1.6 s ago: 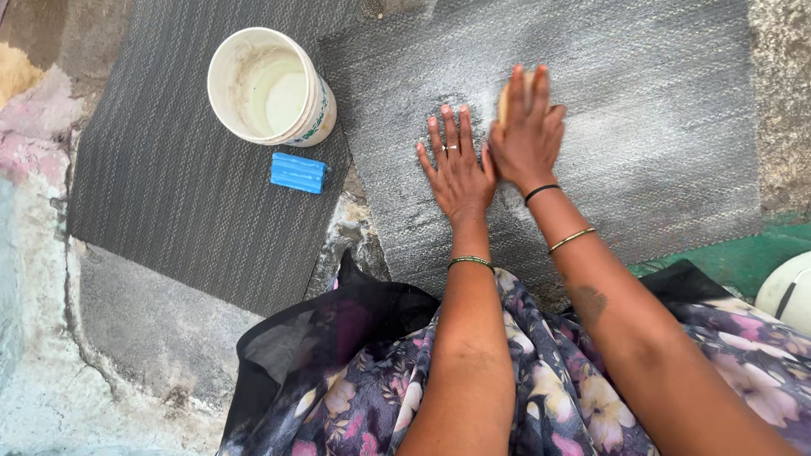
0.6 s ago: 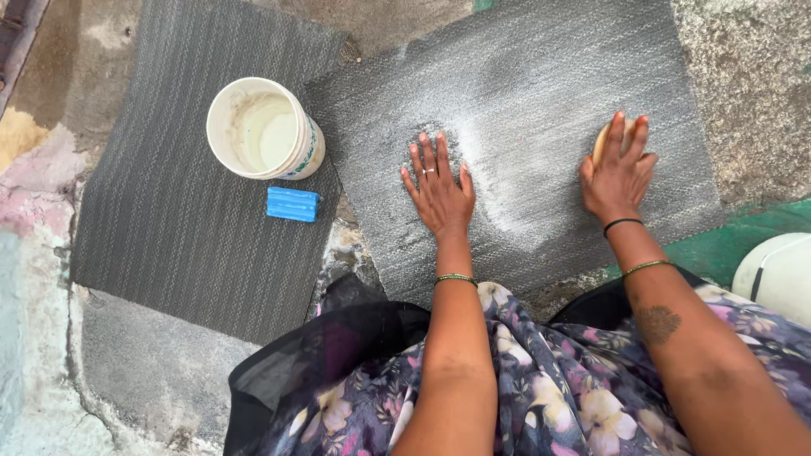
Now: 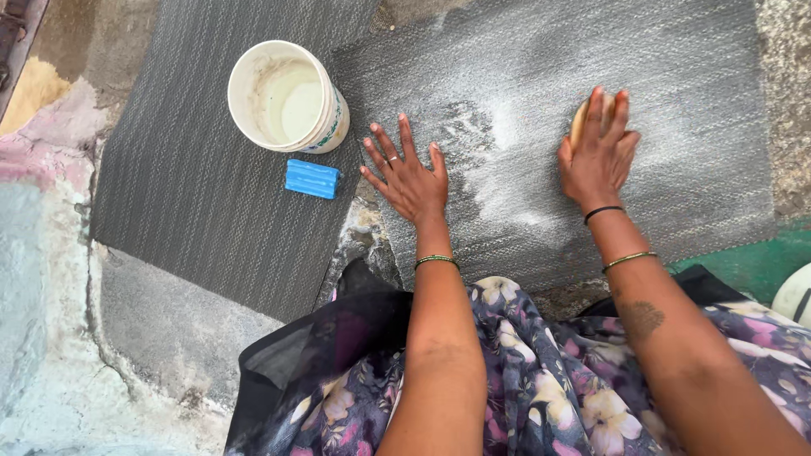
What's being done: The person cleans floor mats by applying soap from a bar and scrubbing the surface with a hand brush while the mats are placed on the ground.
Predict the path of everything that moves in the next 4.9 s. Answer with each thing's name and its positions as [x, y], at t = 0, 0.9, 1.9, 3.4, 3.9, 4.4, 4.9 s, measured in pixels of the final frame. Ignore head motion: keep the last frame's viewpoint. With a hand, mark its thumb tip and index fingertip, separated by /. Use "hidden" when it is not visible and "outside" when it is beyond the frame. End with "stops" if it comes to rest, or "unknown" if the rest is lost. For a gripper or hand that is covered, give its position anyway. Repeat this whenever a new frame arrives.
oval wooden scrub brush: [594, 124] [506, 173] [636, 85] [583, 23] [544, 172] [579, 144] [672, 140]
left hand: [431, 146]/[400, 116] [433, 146]/[402, 117] [519, 147]/[509, 104] [525, 156]/[513, 111] [519, 151]/[506, 109] [515, 149]/[507, 110] [512, 148]/[508, 110]
right hand: [559, 144]/[585, 90] [490, 186]/[494, 137] [602, 100]/[643, 43] [561, 59]/outside [534, 189]/[540, 136] [560, 158]/[584, 110] [641, 145]/[692, 102]

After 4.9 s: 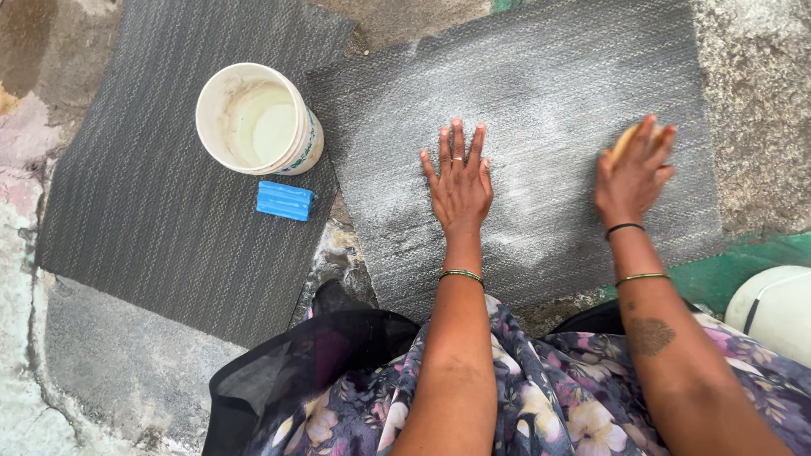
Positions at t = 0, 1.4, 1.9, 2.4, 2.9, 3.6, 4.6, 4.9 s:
oval wooden scrub brush: [634, 153] [589, 133] [553, 91] [653, 158] [694, 171] [659, 177] [506, 163] [569, 137]
left hand: [486, 162]/[481, 126] [538, 173]/[537, 132] [536, 176]/[532, 135] [538, 178]/[537, 136] [528, 177]/[523, 133] [513, 183]/[508, 143] [452, 180]/[430, 145] [454, 179]/[432, 145]
right hand: [606, 157]/[650, 118] [572, 153]/[587, 102] [541, 119]/[548, 66] [625, 167]/[669, 127] [654, 181]/[702, 136] [614, 193]/[667, 140] [491, 182]/[505, 129] [535, 158]/[550, 104]

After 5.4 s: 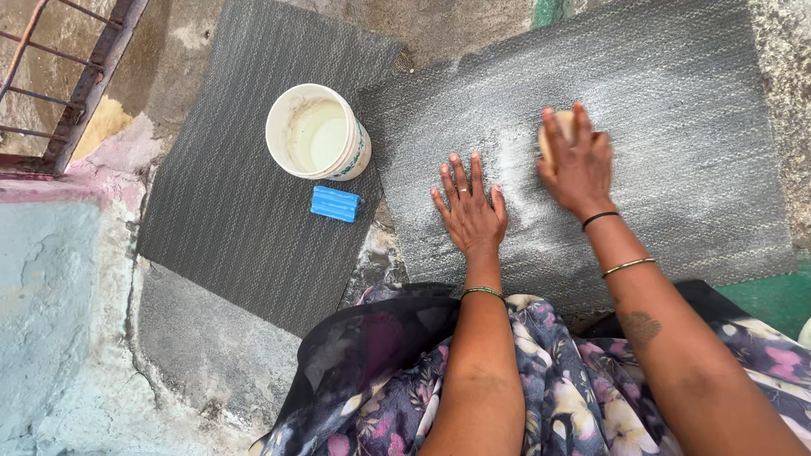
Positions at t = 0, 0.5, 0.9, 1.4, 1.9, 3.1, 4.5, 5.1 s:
oval wooden scrub brush: [561, 141] [485, 148] [538, 107] [614, 95] [594, 141] [643, 162] [559, 87] [657, 69]
left hand: [496, 185]/[474, 153] [502, 191]/[468, 158] [500, 187]/[466, 155] [500, 187]/[464, 155] [501, 188]/[466, 157] [492, 185]/[464, 157] [547, 154]/[535, 113] [546, 152]/[533, 112]
right hand: [544, 164]/[548, 113] [483, 168]/[473, 121] [520, 129]/[532, 78] [575, 118]/[597, 62] [566, 162]/[575, 112] [609, 178]/[634, 128] [545, 112]/[553, 59] [628, 85]/[667, 25]

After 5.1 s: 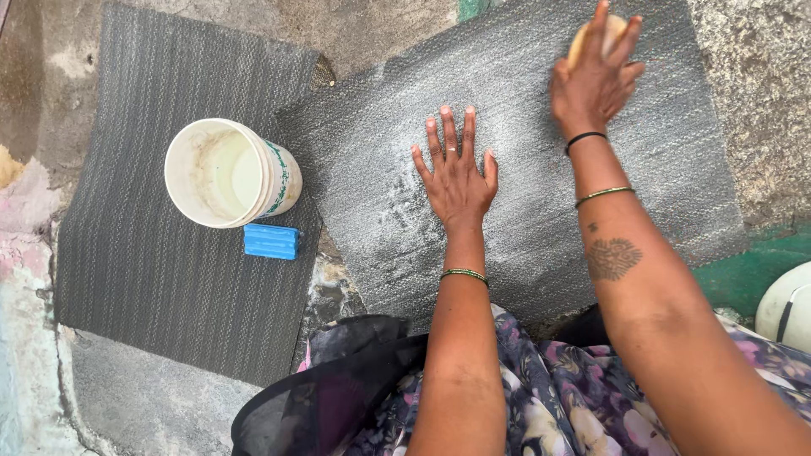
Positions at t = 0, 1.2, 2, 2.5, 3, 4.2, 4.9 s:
oval wooden scrub brush: [594, 48] [653, 87] [489, 144] [567, 218] [532, 202] [427, 248] [387, 198]
left hand: [488, 153]/[467, 111] [493, 155]/[471, 112] [448, 164]/[430, 134] [423, 261]/[394, 246] [440, 218]/[409, 201] [392, 243]/[354, 231] [428, 242]/[367, 218]
right hand: [566, 67]/outside [621, 106]/[657, 47] [472, 164]/[476, 116] [535, 233]/[540, 186] [508, 227]/[532, 173] [438, 262]/[413, 225] [403, 219]/[369, 184]

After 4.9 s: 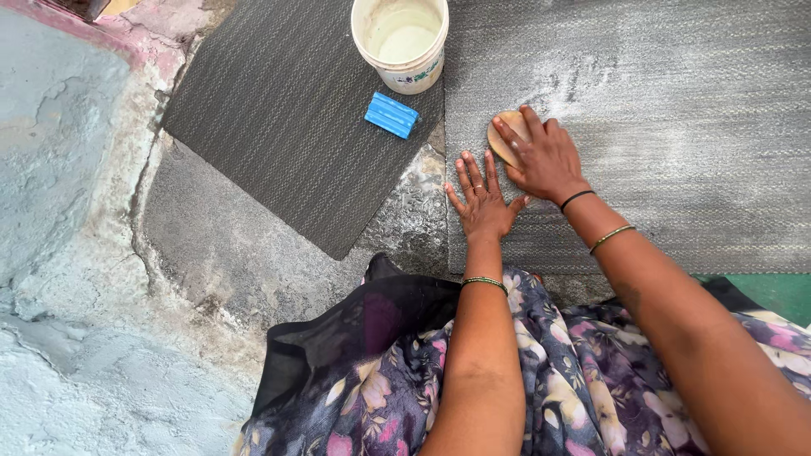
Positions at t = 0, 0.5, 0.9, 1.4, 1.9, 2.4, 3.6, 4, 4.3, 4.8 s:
oval wooden scrub brush: [513, 139] [490, 125] [567, 79] [643, 60] [625, 127] [591, 174] [726, 247] outside [767, 258] outside
left hand: [530, 196]/[486, 151] [531, 195]/[488, 149] [532, 196]/[490, 151] [532, 198]/[488, 152] [536, 200]/[491, 152] [540, 204]/[494, 154] [734, 245]/[721, 209] [761, 265]/[753, 227] [727, 259]/[722, 226] [727, 275]/[731, 227]
right hand: [516, 166]/[506, 118] [495, 145]/[496, 93] [543, 106]/[566, 54] [607, 83]/[642, 30] [603, 156]/[623, 104] [573, 195]/[596, 145] [683, 252]/[722, 217] [789, 293]/outside [723, 266]/[778, 231] [767, 276]/outside

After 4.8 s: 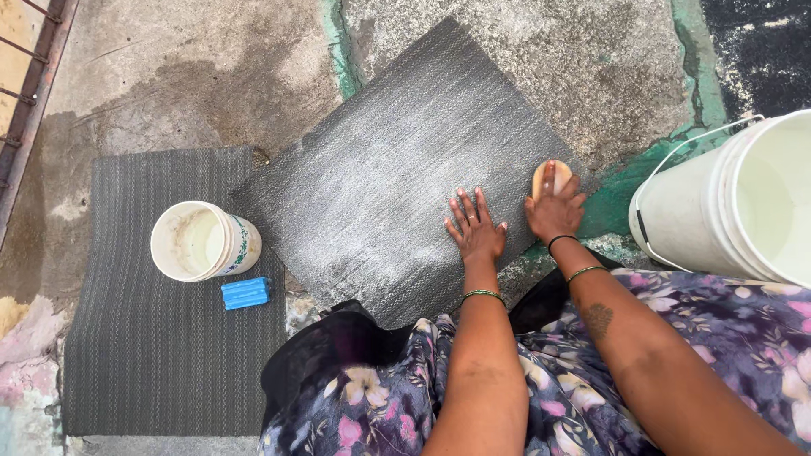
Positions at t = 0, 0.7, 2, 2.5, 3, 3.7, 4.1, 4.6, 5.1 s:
oval wooden scrub brush: [551, 184] [512, 154] [518, 225] [560, 200] [544, 192] stops
small white plastic bucket: [205, 242] [205, 242] [205, 242] [205, 242] [218, 224] [468, 142] [464, 126] [464, 126] [433, 126]
left hand: [500, 220]/[477, 191] [505, 215]/[471, 184] [512, 229]/[496, 201] [516, 219]/[501, 192] [493, 209]/[478, 185] [526, 217]/[507, 196] [514, 212]/[498, 193] [516, 177]/[515, 171] [510, 194]/[507, 190]
right hand: [524, 202]/[546, 163] [494, 178]/[513, 141] [516, 232]/[510, 192] [522, 200]/[538, 168] [249, 241]/[233, 234] [443, 176]/[447, 167] [452, 131]/[462, 131] [503, 167]/[506, 172] [458, 143]/[458, 113]

